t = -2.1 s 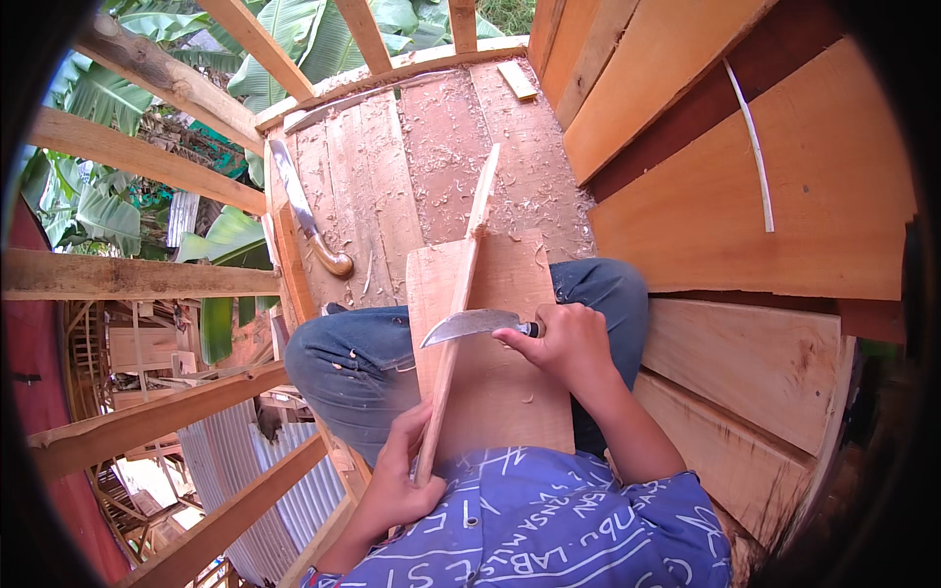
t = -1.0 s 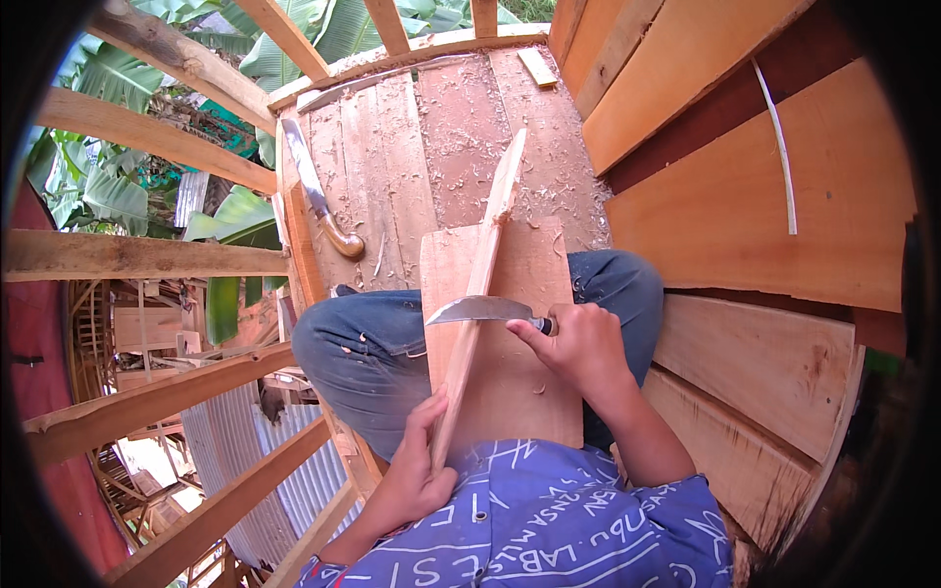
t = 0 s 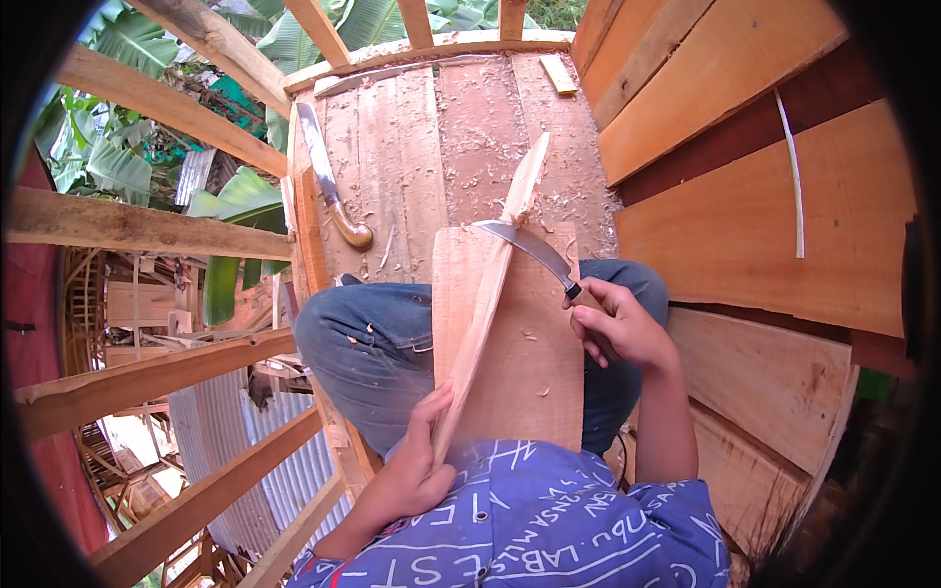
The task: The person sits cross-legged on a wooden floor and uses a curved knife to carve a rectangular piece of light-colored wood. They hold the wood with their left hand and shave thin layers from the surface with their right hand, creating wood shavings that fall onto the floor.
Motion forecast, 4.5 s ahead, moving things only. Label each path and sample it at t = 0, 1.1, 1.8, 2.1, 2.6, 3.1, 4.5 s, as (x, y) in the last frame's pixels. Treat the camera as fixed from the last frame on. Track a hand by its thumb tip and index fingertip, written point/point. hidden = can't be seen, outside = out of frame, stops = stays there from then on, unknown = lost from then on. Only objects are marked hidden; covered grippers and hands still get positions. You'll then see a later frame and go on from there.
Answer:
curved carving knife: (548, 259) (554, 249) (534, 296) (515, 284) (515, 299) (520, 249) (525, 348)
notched light wooden plank: (491, 288) hidden (480, 291) (481, 284) (487, 280) (479, 281) (440, 318)
right hand: (570, 305)/(564, 306) (581, 301)/(568, 302) (549, 330)/(558, 338) (526, 300)/(556, 319) (521, 312)/(557, 328) (522, 259)/(567, 278) (530, 362)/(567, 374)

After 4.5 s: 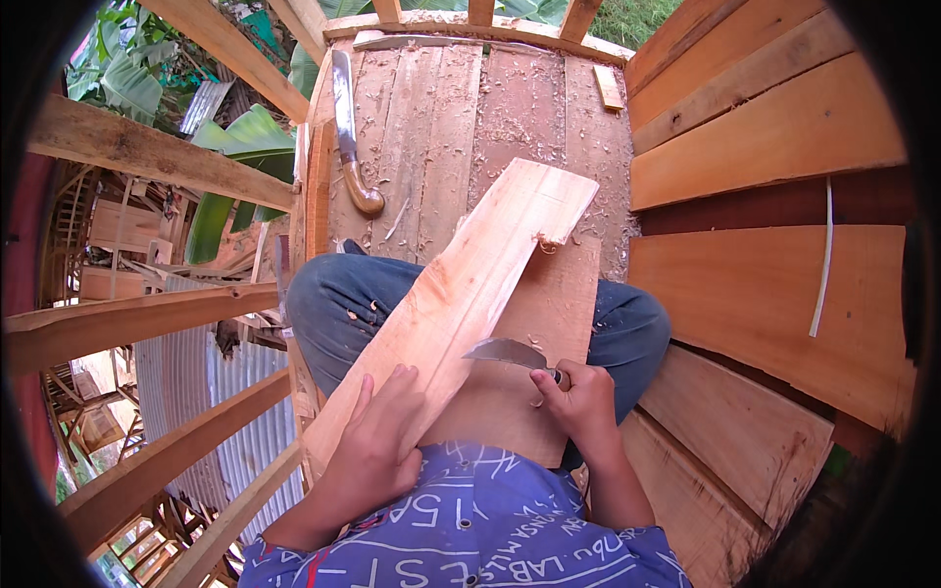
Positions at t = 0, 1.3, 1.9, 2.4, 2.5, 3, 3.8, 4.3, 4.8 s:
curved carving knife: (525, 356) (529, 335) (556, 246) (559, 242) (562, 254) (512, 286) (500, 316) (528, 343) (555, 281)
notched light wooden plank: (450, 310) (448, 303) (442, 298) (443, 297) (449, 289) (456, 278) (453, 280) (467, 291) (452, 301)
left hand: (407, 448)/(422, 403) (410, 448)/(415, 404) (414, 440)/(417, 399) (405, 439)/(406, 398) (399, 441)/(402, 400) (396, 441)/(396, 400) (394, 440)/(392, 393) (422, 442)/(425, 398) (430, 442)/(433, 393)
right hand: (529, 372)/(560, 390) (524, 351)/(572, 366) (549, 266)/(597, 283) (564, 267)/(590, 289) (574, 297)/(572, 309) (535, 349)/(525, 340) (516, 361)/(515, 349) (538, 367)/(576, 385) (559, 297)/(601, 319)

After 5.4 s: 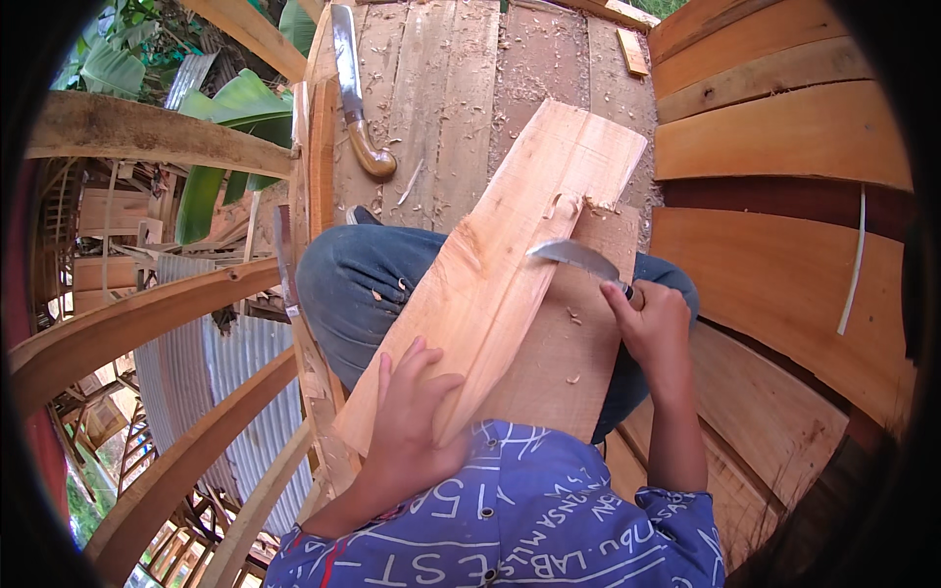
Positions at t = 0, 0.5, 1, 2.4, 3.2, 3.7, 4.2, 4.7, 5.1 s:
curved carving knife: (593, 262) (596, 218) (584, 242) (609, 236) (673, 230) (616, 242) (527, 292) (531, 313) (597, 321)
notched light wooden plank: (491, 268) (486, 274) (492, 261) (498, 262) (500, 262) (504, 263) (467, 236) (443, 226) (596, 246)
left hand: (468, 431)/(461, 381) (462, 431)/(466, 375) (451, 434)/(454, 379) (456, 433)/(448, 383) (447, 435)/(450, 386) (451, 434)/(451, 385) (373, 423)/(381, 356) (361, 396)/(355, 351) (493, 420)/(489, 363)
right hand: (595, 287)/(631, 316) (596, 246)/(642, 272) (593, 291)/(604, 308) (614, 301)/(613, 274) (629, 299)/(643, 268) (609, 311)/(626, 278) (537, 344)/(542, 322) (537, 337)/(553, 339) (592, 345)/(598, 352)

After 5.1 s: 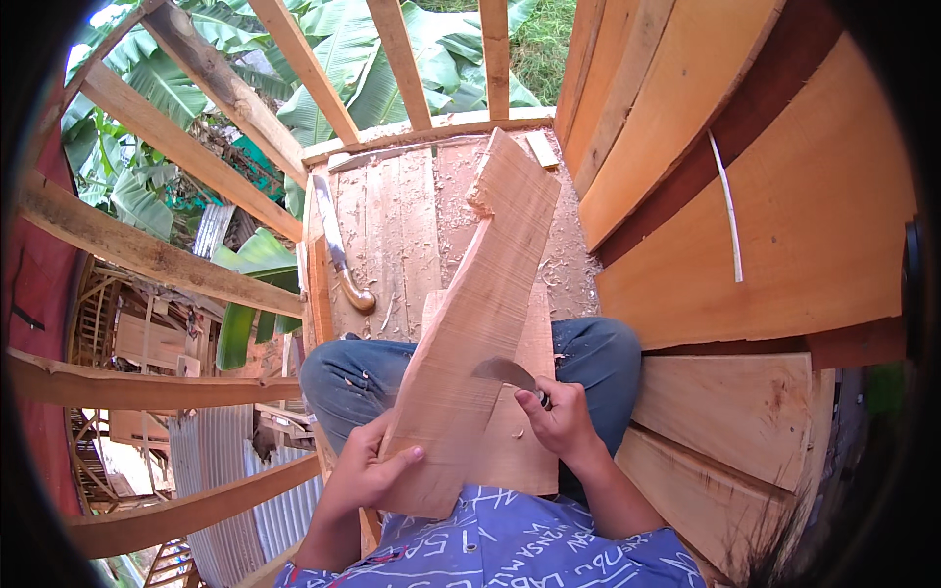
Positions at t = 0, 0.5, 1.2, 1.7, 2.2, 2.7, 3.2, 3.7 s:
curved carving knife: (518, 376) (502, 376) (608, 282) (500, 377) (502, 350) (552, 324) (493, 374) (495, 349)
notched light wooden plank: (479, 316) (519, 332) (521, 348) (504, 347) (487, 345) (471, 335) (497, 347) (483, 344)
left hand: (422, 451)/(421, 414) (460, 465)/(461, 428) (450, 486)/(446, 457) (450, 477)/(443, 450) (446, 472)/(436, 445) (433, 465)/(427, 427) (441, 475)/(437, 429) (433, 479)/(426, 434)
right hand: (512, 395)/(532, 404) (497, 396)/(536, 401) (605, 300)/(620, 341) (490, 396)/(543, 388) (487, 369)/(544, 368) (549, 343)/(573, 370) (481, 394)/(534, 385) (484, 363)/(538, 362)

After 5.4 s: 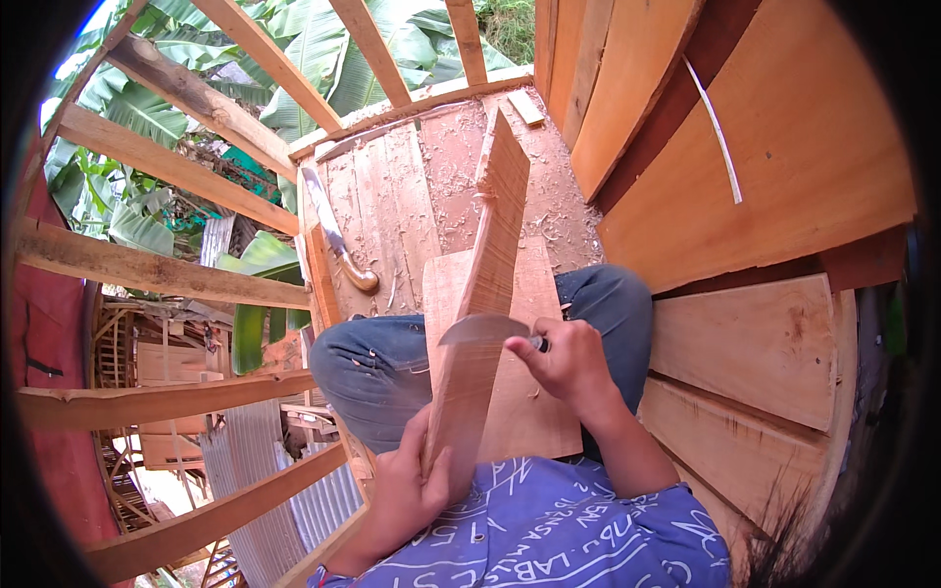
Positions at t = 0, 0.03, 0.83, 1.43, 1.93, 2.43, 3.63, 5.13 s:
curved carving knife: (504, 329) (494, 337) (500, 336) (559, 233) (529, 279) (537, 251) (536, 283) (439, 303)
notched light wooden plank: (482, 301) (487, 302) (489, 307) (499, 302) (461, 282) (497, 311) (461, 292) (406, 297)
left hand: (445, 457)/(435, 410) (447, 459)/(436, 411) (447, 460)/(436, 403) (453, 462)/(445, 412) (397, 429)/(390, 383) (395, 449)/(395, 403) (370, 435)/(370, 398) (335, 439)/(335, 408)
right hand: (500, 339)/(539, 348) (496, 343)/(538, 348) (498, 343)/(541, 348) (554, 254)/(582, 281) (546, 341)/(527, 316) (549, 305)/(540, 292) (551, 331)/(553, 323) (466, 326)/(452, 351)

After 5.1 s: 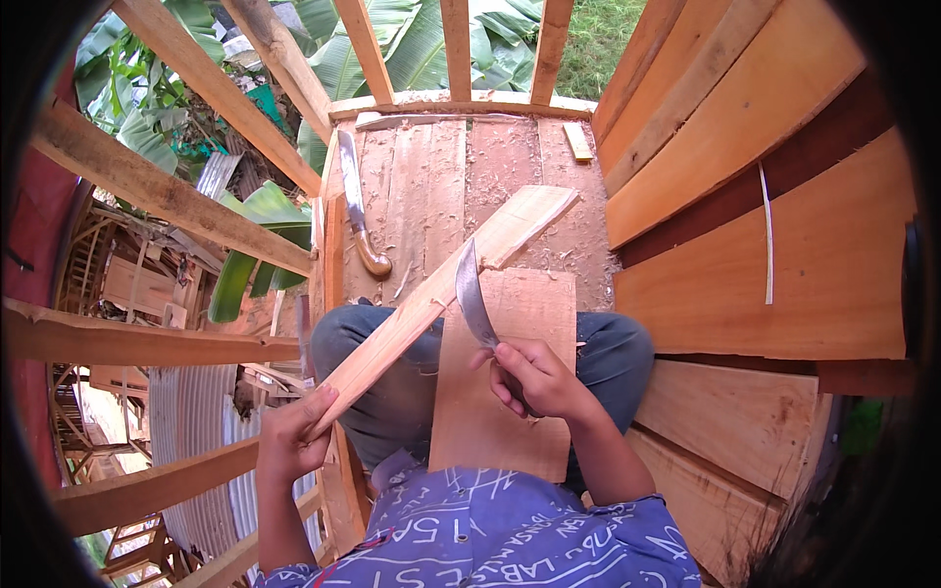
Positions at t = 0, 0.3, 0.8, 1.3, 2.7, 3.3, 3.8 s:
curved carving knife: (476, 315) (480, 310) (467, 302) (443, 332) (451, 338) (401, 388) (484, 312)
right hand: (500, 345)/(477, 365) (495, 342)/(467, 367) (480, 342)/(473, 349) (475, 358)/(468, 363) (475, 360)/(464, 367) (442, 399)/(433, 396) (480, 361)/(467, 364)

